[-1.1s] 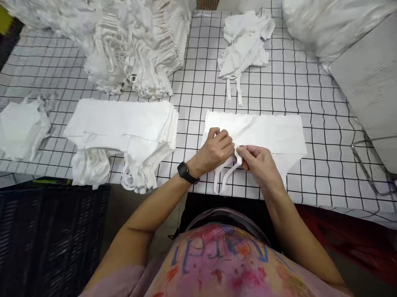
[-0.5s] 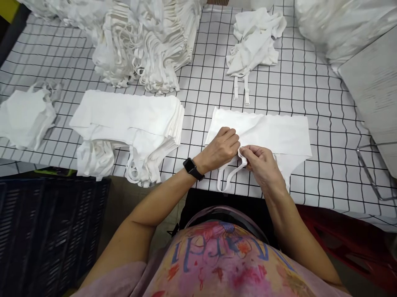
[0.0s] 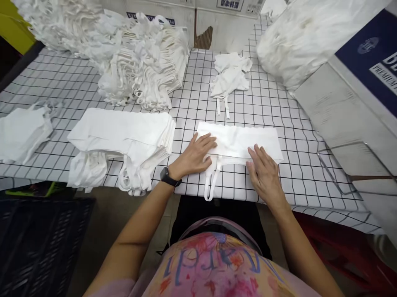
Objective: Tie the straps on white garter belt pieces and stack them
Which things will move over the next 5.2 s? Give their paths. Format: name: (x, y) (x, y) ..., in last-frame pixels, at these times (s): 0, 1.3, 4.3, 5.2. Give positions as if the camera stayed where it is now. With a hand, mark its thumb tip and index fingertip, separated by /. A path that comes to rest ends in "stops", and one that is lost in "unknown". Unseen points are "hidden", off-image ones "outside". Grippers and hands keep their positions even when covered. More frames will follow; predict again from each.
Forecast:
white garter belt piece with straps: (238, 145) (251, 156) hidden (53, 157)
left hand: (210, 157)/(218, 148) (213, 145)/(202, 127) outside (68, 123)/(67, 112)
right hand: (248, 163)/(246, 150) (268, 139)/(272, 126) unknown

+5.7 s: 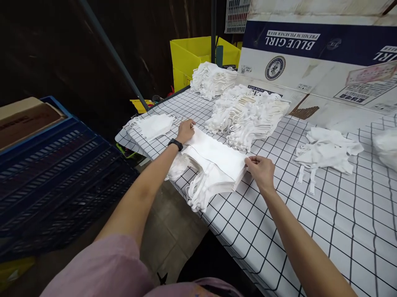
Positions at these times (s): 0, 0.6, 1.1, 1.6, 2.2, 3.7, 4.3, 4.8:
white garter belt piece with straps: (323, 155) (323, 155) (323, 155) (323, 155) (323, 161) outside outside outside
left hand: (192, 130)/(196, 126) (194, 129)/(196, 125) (199, 152)/(204, 145) (225, 165)/(230, 156) (316, 181)/(318, 170) unknown
right hand: (247, 160)/(245, 164) (249, 159)/(251, 158) (237, 174)/(231, 168) (298, 167)/(295, 159) (338, 176)/(327, 165) outside unknown

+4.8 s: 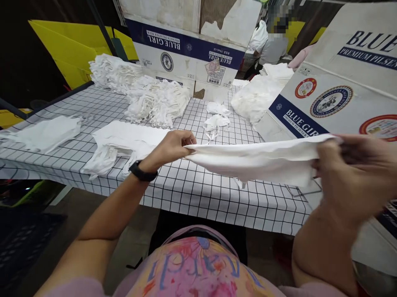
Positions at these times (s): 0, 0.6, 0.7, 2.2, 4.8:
white garter belt piece with straps: (254, 161) (218, 164) (219, 164) (219, 165) (259, 150)
left hand: (192, 151)/(195, 149) (203, 162)/(200, 160) (203, 165)/(200, 161) (199, 163)/(195, 162) (195, 108)/(206, 105)

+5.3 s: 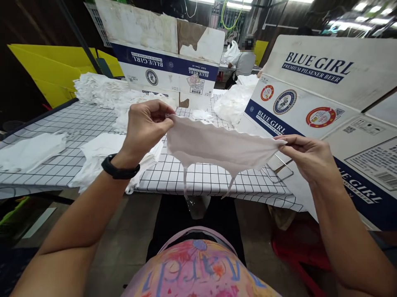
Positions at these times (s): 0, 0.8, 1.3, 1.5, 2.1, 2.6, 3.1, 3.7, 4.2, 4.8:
white garter belt piece with straps: (220, 146) (212, 153) (209, 160) (210, 160) (206, 159) (207, 160) (208, 161) (211, 162) (215, 158) (209, 156)
left hand: (171, 122)/(176, 117) (176, 134)/(176, 129) (186, 162)/(188, 157) (185, 166)/(188, 161) (230, 180)/(233, 171) (232, 182)/(236, 170) (235, 182)/(235, 169) (234, 182)/(235, 169) (213, 164)/(215, 162) (219, 165)/(218, 167)
right hand: (276, 146)/(277, 140) (247, 145)/(249, 139) (234, 158)/(232, 152) (239, 159)/(238, 153) (225, 194)/(223, 197) (232, 217)/(229, 226) (249, 243)/(245, 230) (260, 236)/(254, 227) (241, 194)/(239, 192) (227, 167)/(226, 171)

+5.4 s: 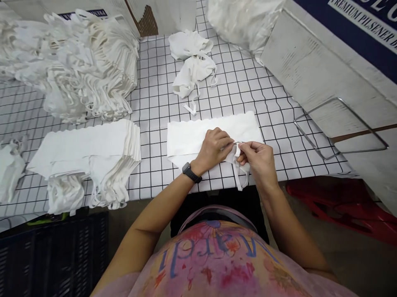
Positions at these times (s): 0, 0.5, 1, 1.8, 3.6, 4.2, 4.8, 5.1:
white garter belt piece with straps: (213, 130) (212, 132) (212, 132) (211, 136) (213, 169) (215, 155) (215, 148) (215, 147)
left hand: (235, 143)/(233, 145) (234, 142)/(232, 148) (234, 143)/(231, 152) (231, 145)/(231, 149) (183, 169)/(193, 167) (194, 174)/(195, 164) (187, 157)/(189, 151) (193, 155)/(194, 152)
right hand: (238, 143)/(238, 151) (238, 143)/(240, 151) (233, 145)/(238, 154) (248, 175)/(248, 173) outside (232, 188)/(225, 174) (207, 177)/(207, 173) (202, 176)/(204, 171)

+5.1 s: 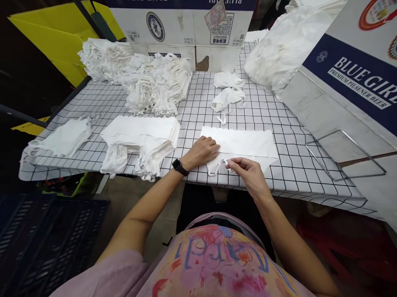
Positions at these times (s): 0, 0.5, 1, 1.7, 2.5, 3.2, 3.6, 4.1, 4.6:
right hand: (228, 161)/(228, 162) (226, 157)/(228, 161) (223, 151)/(226, 156) (225, 152)/(229, 158) (225, 153)/(229, 159) (225, 152)/(226, 156) (220, 151)/(221, 154) (225, 150)/(226, 158) (224, 151)/(225, 157)

